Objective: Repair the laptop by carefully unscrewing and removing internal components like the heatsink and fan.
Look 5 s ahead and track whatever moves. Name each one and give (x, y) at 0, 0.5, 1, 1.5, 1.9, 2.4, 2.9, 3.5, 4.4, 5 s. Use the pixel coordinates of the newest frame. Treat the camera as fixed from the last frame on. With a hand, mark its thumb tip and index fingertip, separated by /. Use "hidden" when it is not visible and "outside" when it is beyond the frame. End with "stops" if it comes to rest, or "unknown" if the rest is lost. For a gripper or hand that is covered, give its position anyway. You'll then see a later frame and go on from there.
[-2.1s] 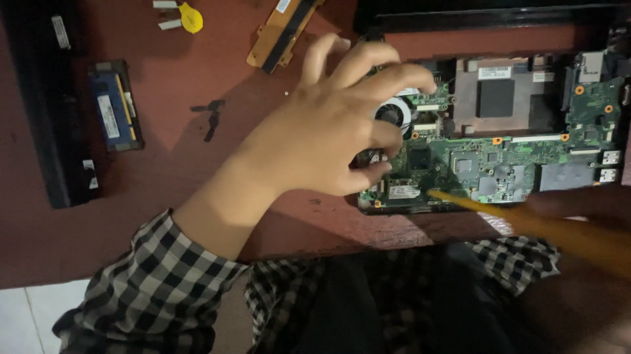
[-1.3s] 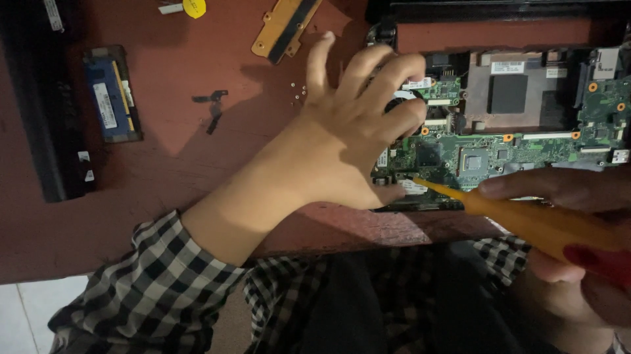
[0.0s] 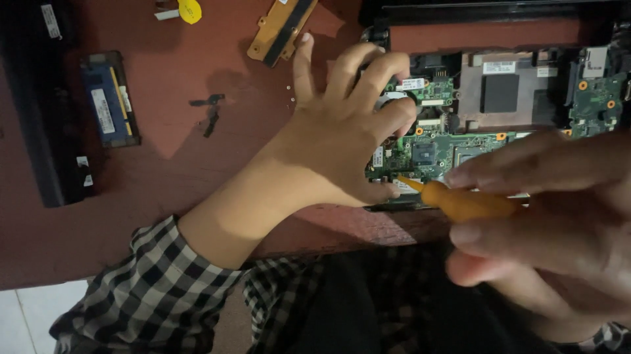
yellow screwdriver with red cap: (468, 203) (482, 196) (488, 194) (495, 200) (501, 182) (493, 190) (498, 209) (509, 216) (481, 205) (477, 190)
left hand: (421, 191)/(390, 131) (408, 183)/(392, 125) (395, 189)/(392, 129) (394, 191)/(395, 132) (398, 187)/(397, 129) (399, 192)/(397, 133) (396, 193)/(401, 127) (403, 187)/(402, 127) (394, 187)/(399, 133) (403, 187)/(396, 138)
right hand: (452, 268)/(464, 237) (469, 277)/(474, 218) (478, 259)/(499, 225) (479, 268)/(490, 238) (595, 225)/(534, 176) (570, 225)/(533, 198) (507, 259)/(545, 220) (493, 283)/(564, 215) (472, 279)/(498, 250) (498, 259)/(494, 203)

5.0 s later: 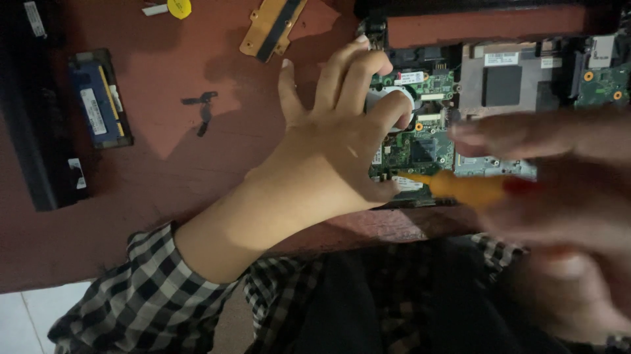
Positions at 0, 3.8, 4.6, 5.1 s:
yellow screwdriver with red cap: (473, 189) hidden outside outside
copper heatsink plate with black strip: (273, 26) (256, 16) (271, 5) (405, 70)
left hand: (399, 184)/(391, 134) (258, 46)/(236, 28) (258, 11)/(251, 8) (360, 103)/(333, 125)

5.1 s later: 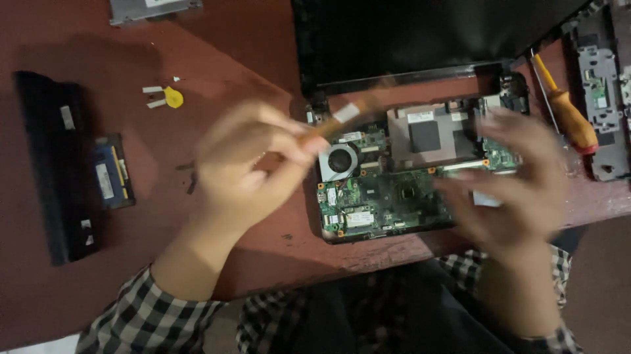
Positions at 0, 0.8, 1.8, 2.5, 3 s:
copper heatsink plate with black strip: (343, 117) (391, 180) stops
left hand: (318, 142)/(299, 158) (363, 184)/(358, 161) (354, 190)/(352, 174) stops
right hand: (441, 180)/(458, 172) (426, 205)/(417, 179) (420, 197)/(411, 179) (412, 198)/(403, 178) (409, 195)/(400, 185)

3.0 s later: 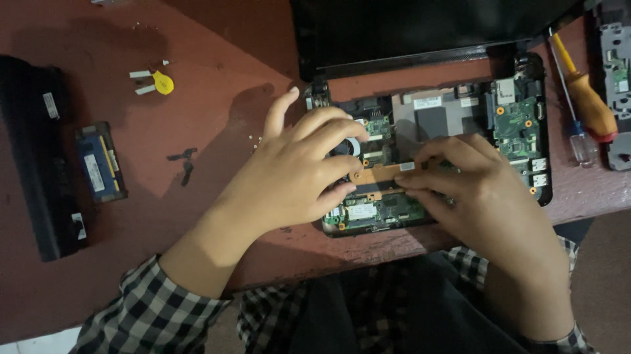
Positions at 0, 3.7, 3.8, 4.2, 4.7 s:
yellow screwdriver with red cap: (586, 99) (494, 222) (483, 221) (472, 221) (469, 212)
left hand: (353, 183)/(353, 172) (316, 149)/(315, 152) (317, 152)/(316, 153) (321, 155)/(317, 158) (321, 149)/(321, 150)
right hand: (413, 190)/(404, 180) (584, 250)/(564, 242) (568, 281)/(565, 251) (560, 294)/(567, 244) (567, 272)/(556, 268)

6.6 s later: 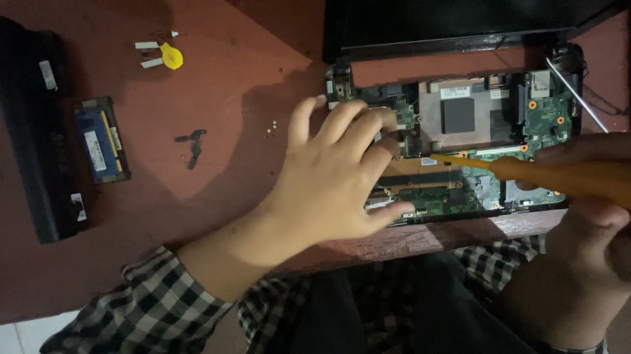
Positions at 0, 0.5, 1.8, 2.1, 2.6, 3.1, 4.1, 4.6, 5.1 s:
yellow screwdriver with red cap: (537, 173) (528, 176) (470, 165) (487, 161) (480, 165) (483, 161) (448, 166) (442, 167) (488, 162)
copper heatsink plate with black strip: (417, 174) (424, 174) (415, 179) (415, 179) (414, 179) (413, 179) (402, 186) stops
left hand: (411, 207)/(380, 153) (406, 191)/(372, 169) (403, 193)/(373, 167) (404, 193)/(373, 167) (403, 192)/(376, 164) (404, 192)/(375, 166) (265, 106)/(278, 101) (260, 113)/(270, 104) (248, 110)/(264, 101)
right hand: (603, 215)/(544, 163) (576, 213)/(536, 173) (455, 193)/(460, 181) (526, 179)/(498, 117) (510, 188)/(492, 127) (539, 167)/(502, 117) (456, 183)/(474, 145) (441, 188)/(459, 158) (554, 193)/(541, 154)

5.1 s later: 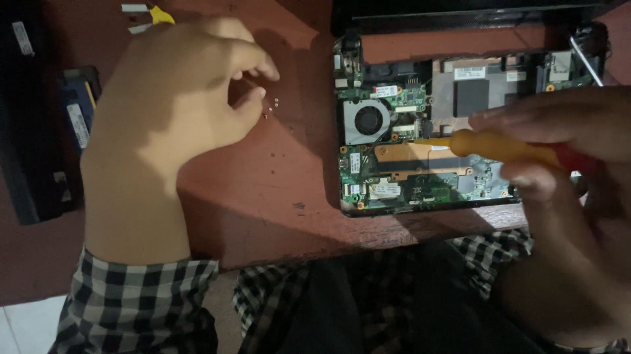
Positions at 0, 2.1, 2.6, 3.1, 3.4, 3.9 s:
yellow screwdriver with red cap: (498, 148) (533, 202) (529, 196) (545, 201) (518, 179) (499, 171)
left hand: (249, 86)/(266, 77) (366, 144)/(367, 137) (370, 130)/(374, 126) (376, 158)/(394, 129) (368, 169)/(359, 164) (369, 168)/(357, 162)
right hand: (566, 179)/(554, 139) (539, 208)/(573, 182) outside/(568, 170) (578, 209)/(544, 194) (574, 220)/(559, 163) (512, 196)/(552, 165)

